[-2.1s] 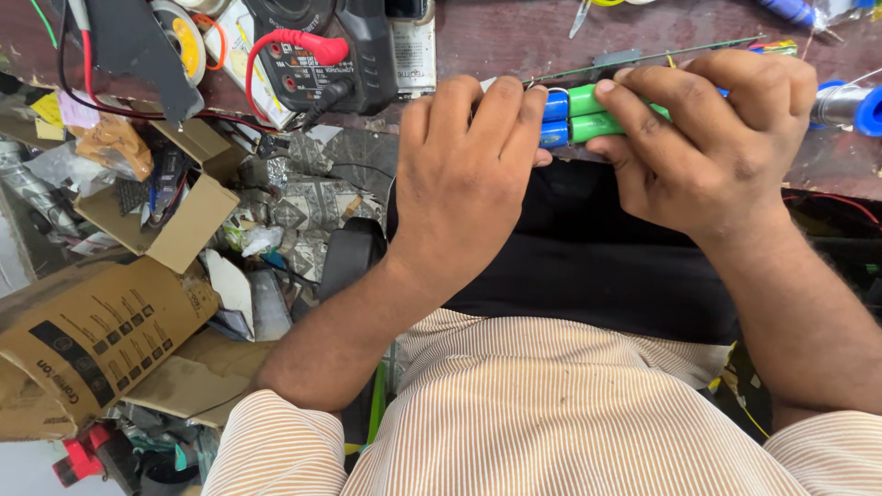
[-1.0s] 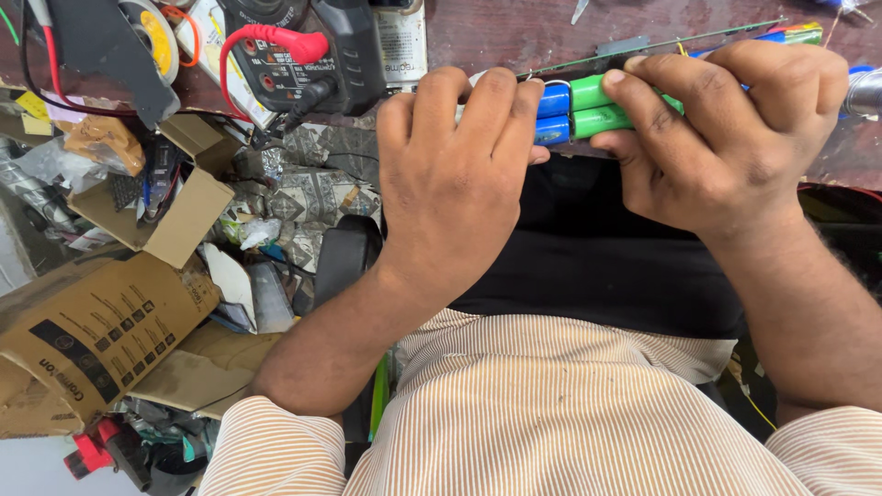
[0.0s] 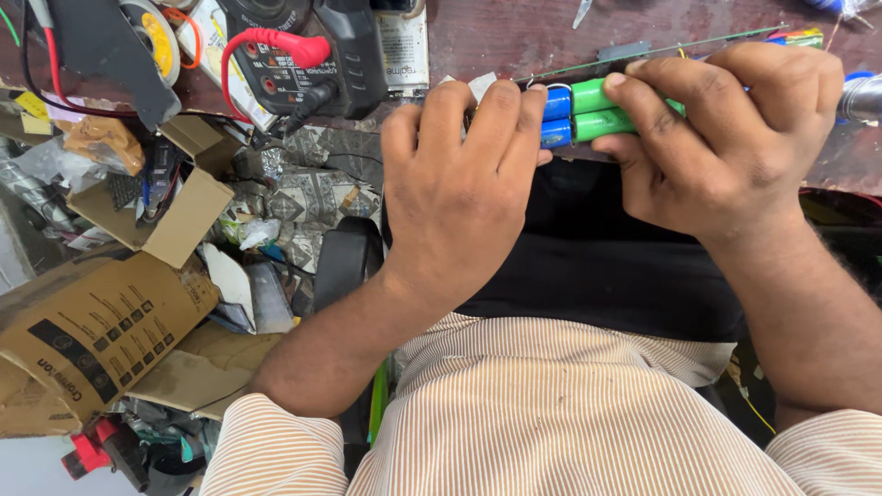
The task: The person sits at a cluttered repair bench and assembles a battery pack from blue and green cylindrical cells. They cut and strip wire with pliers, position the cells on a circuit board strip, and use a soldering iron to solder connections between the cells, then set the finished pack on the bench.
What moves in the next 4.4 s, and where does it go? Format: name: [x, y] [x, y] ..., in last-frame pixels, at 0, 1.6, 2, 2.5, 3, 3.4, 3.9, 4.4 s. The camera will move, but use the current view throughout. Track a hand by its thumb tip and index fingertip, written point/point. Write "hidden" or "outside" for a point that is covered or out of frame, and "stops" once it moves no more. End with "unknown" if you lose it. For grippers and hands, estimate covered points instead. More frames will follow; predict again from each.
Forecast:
blue and green battery pack: [623, 105] [601, 111] [556, 89] [598, 111] [598, 94] [597, 89] [589, 91] [597, 92]
flat metal pry tool: hidden hidden outside outside [736, 110] [715, 118] [702, 133] [646, 123]
left hand: [537, 151]/[524, 93] [519, 162]/[507, 109] [472, 154]/[468, 114] [532, 163]/[509, 100] [528, 139]/[507, 87] [522, 139]/[507, 84] [520, 134]/[502, 89] [516, 134]/[500, 83]

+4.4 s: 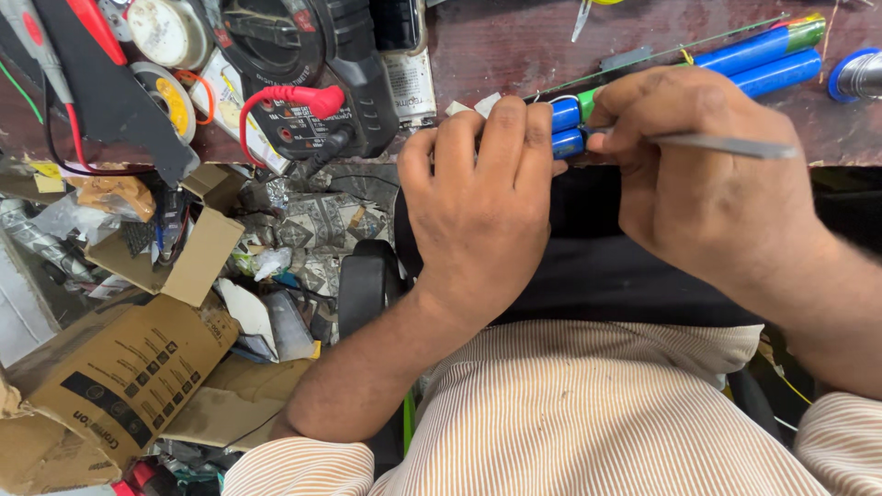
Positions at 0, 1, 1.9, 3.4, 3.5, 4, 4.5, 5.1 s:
blue and green battery pack: [634, 107] [634, 107] [638, 102] [634, 110] [634, 107] [647, 104] [656, 103] [654, 121]
flat metal pry tool: [703, 141] [712, 131] [828, 164] [830, 172] [842, 156] [876, 134] outside outside
left hand: [549, 156]/[532, 110] [550, 158]/[532, 112] [562, 150]/[537, 106] [558, 167]/[547, 120] [559, 166]/[549, 118] [569, 153]/[564, 112] [579, 150]/[573, 106] [573, 164]/[569, 123]
right hand: [628, 119]/[628, 118] [625, 126]/[646, 121] [701, 156]/[788, 134] [766, 176]/[733, 189] [772, 167]/[732, 183] [814, 162]/[758, 186] [828, 156]/[778, 170] outside

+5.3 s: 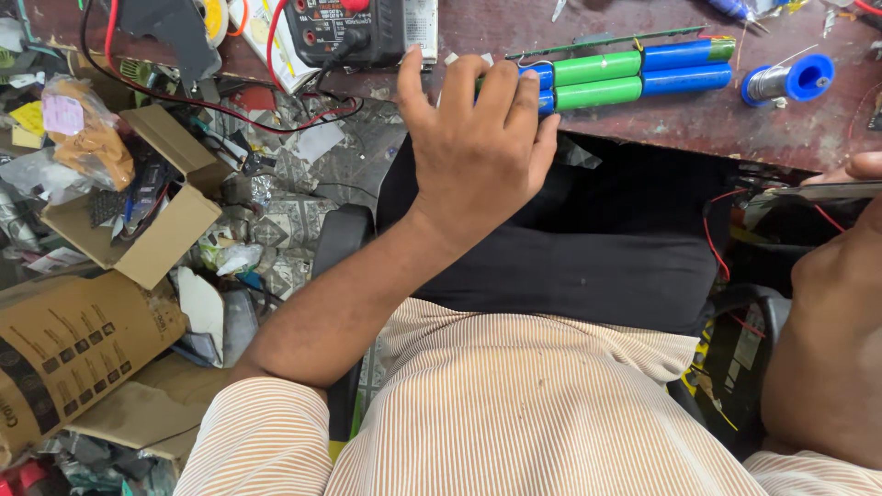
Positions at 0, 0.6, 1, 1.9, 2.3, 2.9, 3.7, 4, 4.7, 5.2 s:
blue and green battery pack: [597, 80] [600, 79] [598, 80] [597, 76] [598, 72] [602, 72] [596, 75] [588, 75] [599, 75] [622, 68]
flat metal pry tool: [843, 190] [877, 179] [873, 56] [854, 83] stops
left hand: [544, 122]/[527, 77] [554, 123]/[526, 79] [548, 117]/[528, 75] [556, 114]/[532, 81] [553, 114]/[535, 91] [540, 100]/[530, 98] [542, 116]/[525, 80] [537, 114]/[524, 80] [543, 123]/[544, 69] [550, 77]/[545, 65]
right hand: outside/[834, 184] outside/[873, 154] [841, 106]/[875, 70] [592, 108]/[586, 83] [593, 98]/[586, 71] [600, 101]/[590, 78] [631, 171]/[687, 109] [653, 156]/[745, 55] [663, 161]/[747, 58] [698, 132]/[771, 41]

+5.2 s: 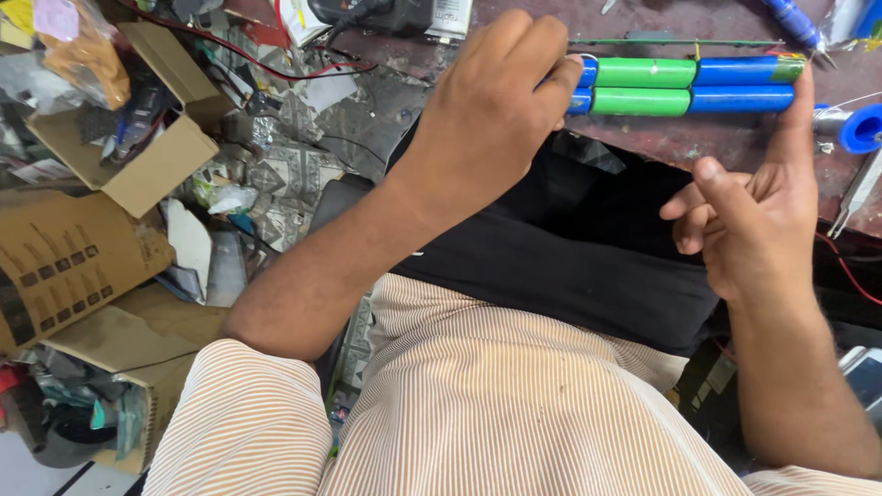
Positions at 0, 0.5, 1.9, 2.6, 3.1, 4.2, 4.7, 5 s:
blue and green battery pack: [642, 87] [641, 88] [635, 82] [636, 76] [635, 79] [629, 73] [620, 76] [616, 76]
left hand: [563, 86]/[560, 73] [565, 88]/[555, 80] [535, 103]/[495, 32] [544, 103]/[490, 34] [540, 103]/[494, 34] [530, 89]/[489, 32] [515, 85]/[474, 23] [506, 75]/[463, 14]
right hand: [707, 168]/[805, 82] [704, 175]/[806, 88] [660, 147]/[824, 81] [657, 133]/[705, 83] [655, 135]/[702, 89] [661, 151]/[801, 84] [657, 156]/[867, 103] [651, 159]/[840, 90]

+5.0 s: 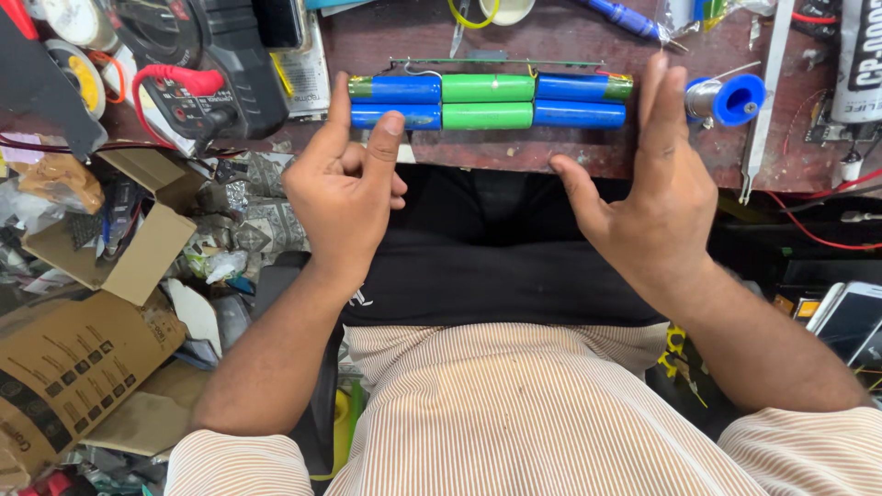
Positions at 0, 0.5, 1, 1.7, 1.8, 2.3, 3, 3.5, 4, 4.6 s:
left hand: [394, 122]/[344, 72] [401, 116]/[362, 69] [400, 116]/[367, 73] [394, 109]/[359, 52] [394, 111]/[359, 53] [406, 124]/[365, 77] [495, 232]/[478, 229] [459, 251]/[478, 243] [476, 254]/[494, 248] [457, 258]/[467, 247]
right hand: [561, 160]/[681, 78] [611, 125]/[663, 51] [617, 127]/[672, 50] [599, 142]/[649, 82] [606, 139]/[650, 84] [607, 143]/[624, 115] [518, 255]/[491, 230] [510, 327]/[488, 280] [511, 326]/[488, 275] [493, 326]/[467, 276]

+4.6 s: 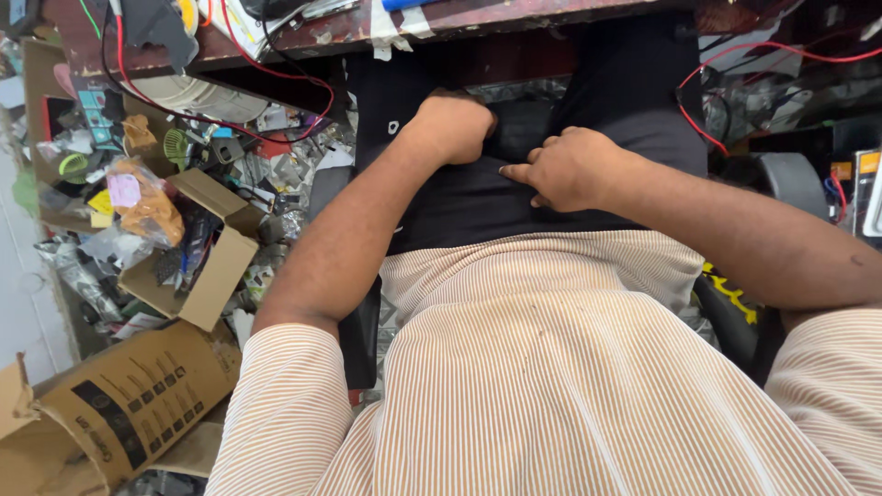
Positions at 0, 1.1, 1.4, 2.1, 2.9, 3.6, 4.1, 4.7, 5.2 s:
black plastic battery casing: hidden hidden hidden hidden hidden hidden hidden [524, 94] [543, 171]
left hand: [481, 143]/[491, 137] [480, 128]/[486, 123] [458, 108]/[467, 106] [466, 75]/[480, 33] [471, 73]/[480, 35] [463, 103]/[460, 83] [474, 105]/[463, 88] [495, 112]/[481, 99] [517, 136]/[520, 134]
right hand: [527, 210]/[495, 170] [480, 183]/[461, 147] [451, 1]/outside outside outside outside outside [537, 145]/[530, 90] [600, 207]/[550, 149]

